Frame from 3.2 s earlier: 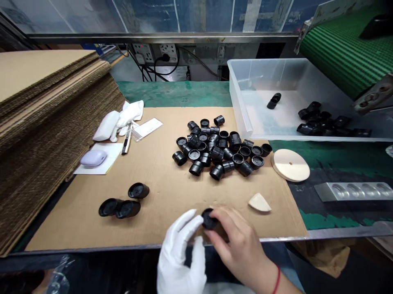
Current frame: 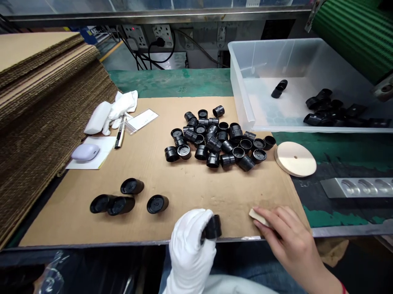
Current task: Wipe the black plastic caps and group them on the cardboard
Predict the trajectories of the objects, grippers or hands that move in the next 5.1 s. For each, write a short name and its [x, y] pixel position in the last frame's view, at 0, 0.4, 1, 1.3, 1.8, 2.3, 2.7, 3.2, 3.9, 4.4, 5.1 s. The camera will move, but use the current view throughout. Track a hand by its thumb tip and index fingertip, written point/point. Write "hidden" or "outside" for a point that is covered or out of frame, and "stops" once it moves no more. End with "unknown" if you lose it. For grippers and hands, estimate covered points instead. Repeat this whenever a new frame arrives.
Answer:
beige wedge-shaped wiping pad: [259, 217] [203, 254] [211, 244] [227, 236] [202, 255] [208, 250] [236, 236] [208, 253] [205, 251] [225, 240] [210, 249]
left hand: [207, 226]/[208, 217] [211, 232]/[207, 219] [210, 232]/[209, 219] [210, 228]/[211, 218] [211, 235]/[210, 217] [214, 232]/[209, 219] [210, 231]/[213, 215] [212, 236]/[211, 220] unknown
right hand: [262, 223]/[255, 210] [214, 249]/[204, 250] [221, 240]/[212, 239] [224, 238]/[214, 236] [215, 248]/[205, 250] [216, 245]/[207, 245] [240, 237]/[236, 229] [217, 248]/[206, 248] [221, 251]/[209, 249] [225, 242]/[213, 238] [220, 249]/[210, 246]

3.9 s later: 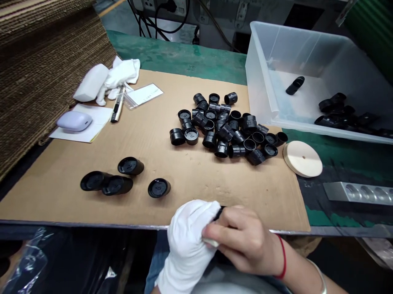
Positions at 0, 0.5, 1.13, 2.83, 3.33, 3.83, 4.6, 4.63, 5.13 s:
beige wedge-shaped wiping pad: [211, 241] [232, 232] [216, 239] [268, 187] [268, 187] [268, 187] [268, 187] [268, 187] [268, 204]
black plastic cap: [223, 217] [225, 218] [219, 216] [230, 265] [168, 185] [147, 169] stops
black plastic cap: [177, 136] [177, 136] [177, 136] [177, 136] [177, 136] [173, 151] [236, 236] [235, 236] [219, 222]
right hand: [228, 242]/[216, 239] [232, 234]/[221, 229] [227, 241]/[217, 236] outside/[235, 238] [183, 200]/[170, 172] [176, 154]/[175, 157] [250, 262]/[249, 228] [251, 261]/[248, 228] [269, 207]/[265, 194]

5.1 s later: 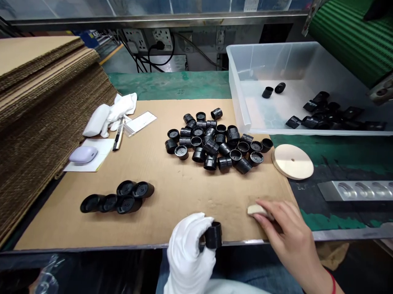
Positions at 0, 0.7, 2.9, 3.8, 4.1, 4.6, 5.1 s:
beige wedge-shaped wiping pad: [259, 212] [225, 237] [202, 251] [231, 268] [237, 232] [217, 232] [193, 238]
black plastic cap: [212, 235] [209, 234] [207, 230] [216, 247] [204, 232] [203, 234] [190, 236]
left hand: [208, 231]/[209, 222] [206, 233]/[204, 223] [210, 238]/[204, 223] [227, 249]/[209, 219] [201, 231]/[201, 219] [199, 231]/[198, 222] [199, 231]/[199, 223]
right hand: [260, 214]/[255, 201] [235, 235]/[223, 234] [215, 254]/[205, 248] [229, 280]/[220, 264] [238, 240]/[233, 232] [219, 238]/[209, 226] [209, 237]/[199, 235]

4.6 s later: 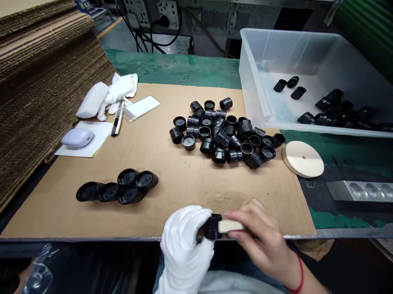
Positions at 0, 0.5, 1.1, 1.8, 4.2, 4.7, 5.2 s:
beige wedge-shaped wiping pad: [230, 226] [205, 232] [202, 234] [208, 247] [276, 195] [276, 195] [271, 195]
black plastic cap: [212, 227] [200, 230] [196, 235] [208, 226] [154, 187] stops
black plastic cap: [189, 143] [189, 143] [189, 143] [189, 143] [230, 252] [233, 251] [220, 230]
right hand: [231, 232]/[221, 220] [220, 232]/[210, 229] [215, 234]/[207, 228] [218, 245]/[209, 244] [241, 270]/[241, 239] [250, 269]/[247, 242] [269, 212]/[262, 194]

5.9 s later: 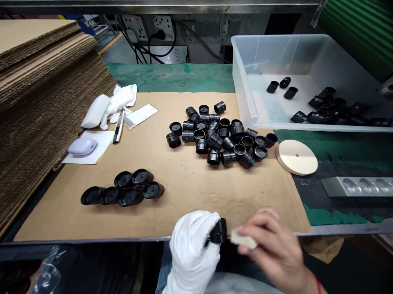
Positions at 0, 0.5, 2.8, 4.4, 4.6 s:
beige wedge-shaped wiping pad: [243, 239] [212, 255] [246, 183] [246, 183] [242, 185]
black plastic cap: [247, 160] [247, 160] [247, 160] outside [207, 234]
right hand: [240, 240]/[235, 232] [221, 256]/[214, 251] [266, 172]/[257, 156] outside [251, 198]/[247, 181]

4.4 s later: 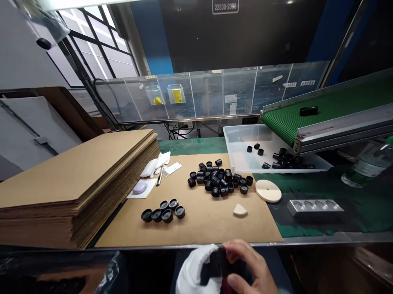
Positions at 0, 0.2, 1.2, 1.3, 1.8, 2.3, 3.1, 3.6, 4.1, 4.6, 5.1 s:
beige wedge-shaped wiping pad: [240, 211] [238, 212] [218, 235] [227, 232] [243, 235] [233, 237] [221, 240] [214, 241] [229, 238] [224, 237] [234, 232]
black plastic cap: [217, 263] [214, 237] [217, 232] [217, 232] [219, 231] [219, 231] [213, 236] [210, 238] [219, 232] [217, 234] [220, 232]
left hand: [217, 266]/[212, 249] [206, 237]/[209, 226] unknown
right hand: [235, 275]/[228, 248] [238, 211]/[236, 202] [217, 225]/[215, 224] [220, 223]/[218, 223] [238, 224]/[234, 221] [230, 226]/[227, 226] [214, 228]/[212, 229] [215, 231]/[213, 232] [222, 227]/[220, 230] [223, 226]/[220, 227] [229, 223]/[227, 226]

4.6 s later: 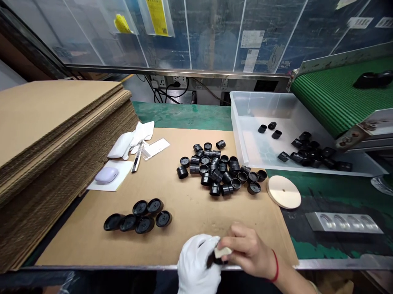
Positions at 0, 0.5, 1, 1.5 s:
beige wedge-shaped wiping pad: [222, 252] [235, 244] [221, 266] [239, 275]
left hand: [213, 252]/[217, 241] [210, 249]/[216, 240] [216, 250]/[213, 239] [229, 260]/[218, 240]
right hand: [227, 260]/[221, 252] [235, 250]/[229, 247] [223, 267]/[217, 263] [248, 293]/[232, 280]

